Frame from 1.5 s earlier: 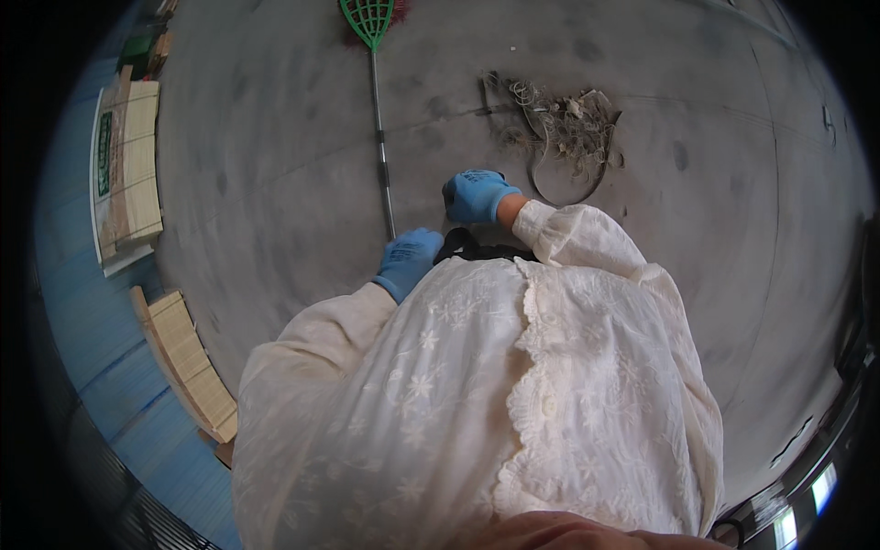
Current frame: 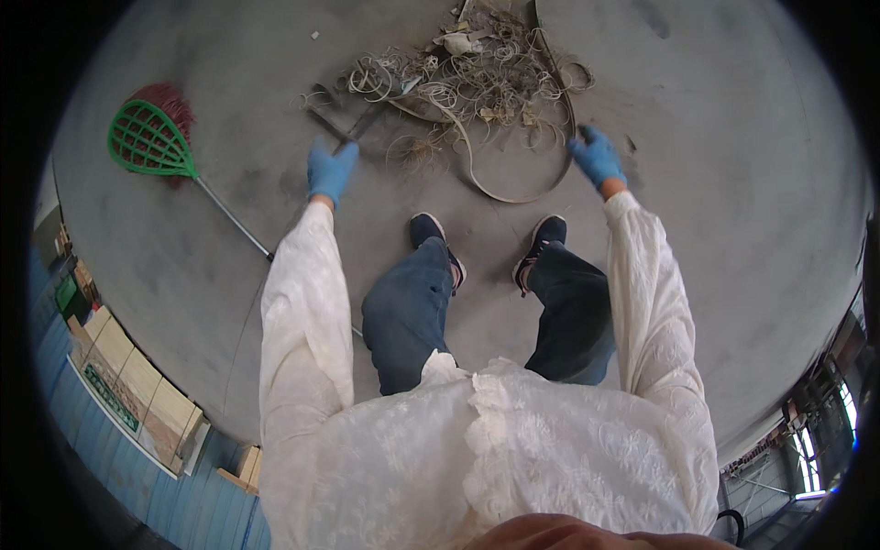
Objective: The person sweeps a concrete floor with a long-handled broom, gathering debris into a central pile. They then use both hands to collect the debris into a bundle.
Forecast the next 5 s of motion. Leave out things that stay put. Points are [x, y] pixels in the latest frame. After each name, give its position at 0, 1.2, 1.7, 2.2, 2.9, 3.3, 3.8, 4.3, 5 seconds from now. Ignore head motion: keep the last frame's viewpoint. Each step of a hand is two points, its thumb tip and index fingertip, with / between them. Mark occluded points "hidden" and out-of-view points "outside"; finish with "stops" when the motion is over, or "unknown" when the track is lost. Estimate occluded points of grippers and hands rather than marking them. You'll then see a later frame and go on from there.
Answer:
tangled bundle of strips and shavings: [461, 96] [455, 89] [454, 105] [451, 97] [386, 123] [377, 126] [362, 118] [336, 104] [288, 129]
crumpled off-white rag: [458, 44] [458, 44] [455, 48] [471, 70] [426, 77] [406, 76] [427, 61] [559, 24] [577, 53]
left hand: [355, 150]/[329, 144] [379, 80]/[343, 113] [421, 108]/[416, 105] [433, 108]/[445, 109] [383, 122]/[389, 118] [375, 125]/[379, 120] [352, 128]/[359, 123] [306, 106]/[307, 99] [246, 141]/[249, 130]
right hand: [569, 140]/[581, 128] [523, 75]/[569, 75] [485, 104]/[517, 101] [451, 117]/[475, 98] [407, 143]/[402, 110] [412, 84]/[427, 65] [436, 59]/[438, 58] [562, 29]/[562, 25] [505, 116]/[530, 102]

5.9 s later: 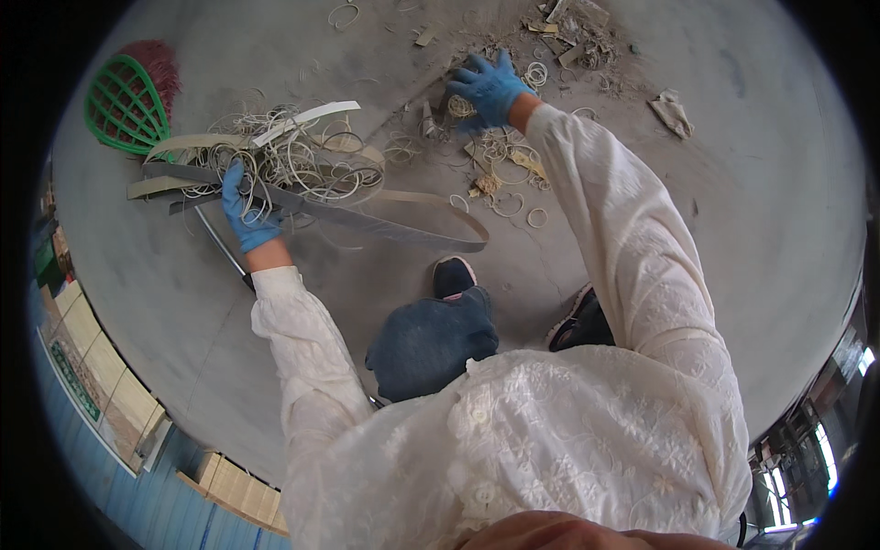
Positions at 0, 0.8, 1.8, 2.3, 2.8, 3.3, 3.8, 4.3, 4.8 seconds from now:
tangled bundle of strips and shavings: [286, 162] [282, 165] [303, 171] [305, 162] [274, 168] [276, 177] [279, 185] [213, 214] [220, 223]
left hand: [235, 168]/[242, 154] [240, 168]/[248, 155] [253, 162]/[257, 150] [269, 156]/[272, 145] [244, 175]/[274, 146] [277, 158]/[286, 146] [229, 185]/[236, 170] [164, 229]/[168, 214] [178, 226]/[186, 209]
right hand: [465, 130]/[450, 84] [439, 128]/[426, 94] [482, 174]/[450, 156] [452, 97]/[457, 81] [282, 177]/[292, 153] [267, 219]/[278, 164] [521, 41]/[552, 21] [464, 91]/[462, 81] [364, 178]/[358, 161]

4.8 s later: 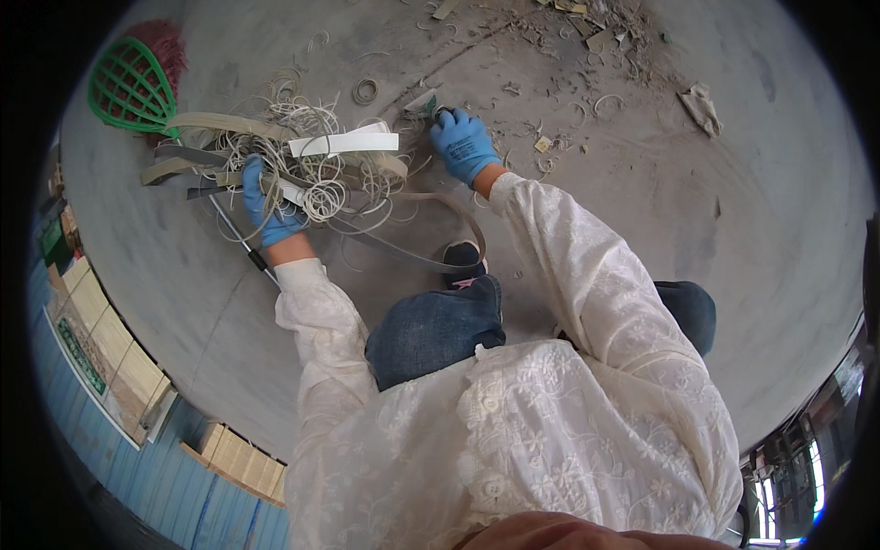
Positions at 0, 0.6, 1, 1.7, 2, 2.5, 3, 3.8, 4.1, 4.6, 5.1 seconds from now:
tangled bundle of strips and shavings: [300, 165] [306, 158] [286, 134] [323, 121] [325, 125] [321, 119] [319, 122] [297, 153] [292, 161] [289, 164] [299, 167]
left hand: [252, 164]/[260, 149] [273, 160]/[274, 151] [284, 141]/[290, 127] [304, 139]/[327, 110] [308, 129]/[328, 105] [305, 131]/[334, 106] [293, 135]/[316, 113] [239, 176]/[251, 139] [253, 170]/[249, 143] [251, 176]/[253, 149] [255, 173]/[254, 151]
right hand: [443, 138]/[438, 122] [453, 110]/[446, 103] [332, 140]/[323, 116] [329, 171]/[310, 106] [342, 173]/[314, 118] [361, 149]/[362, 142] [340, 168]/[327, 151] [528, 202]/[511, 153] [534, 126]/[544, 90] [544, 106]/[556, 102] [548, 114]/[547, 106]

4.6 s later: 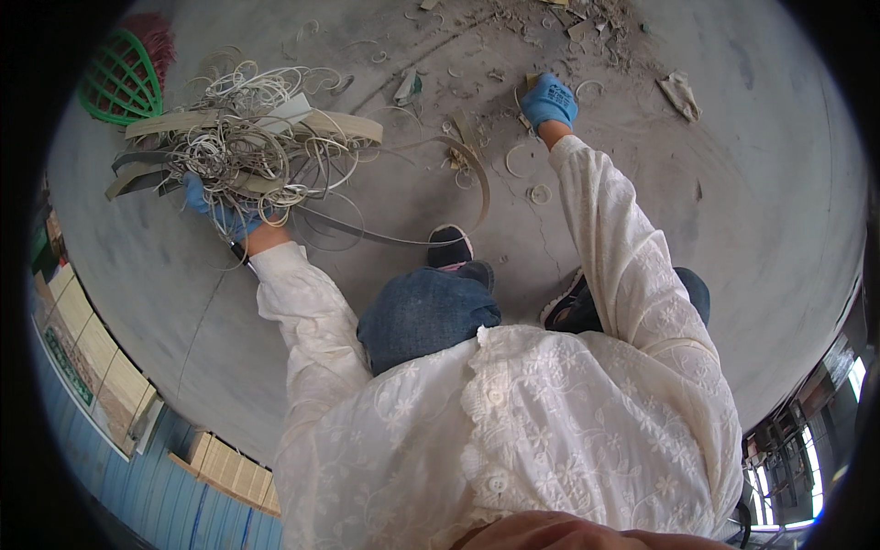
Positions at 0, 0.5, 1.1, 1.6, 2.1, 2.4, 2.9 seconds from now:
tangled bundle of strips and shavings: [247, 148] [257, 151] [261, 149] stops
short yellow strip piece: [531, 82] [525, 107] [517, 141] hidden hidden hidden hidden
left hand: [206, 162]/[211, 134] [210, 158]/[212, 135] [211, 161]/[219, 130] [229, 147]/[225, 128] [224, 158]/[225, 138] [211, 171]/[220, 143] [215, 170]/[222, 140]
right hand: [530, 89]/[542, 86] [534, 97]/[533, 88] [533, 182]/[522, 159] [524, 174]/[518, 166] [463, 129]/[472, 117] [461, 129]/[472, 111] [463, 131]/[462, 126]

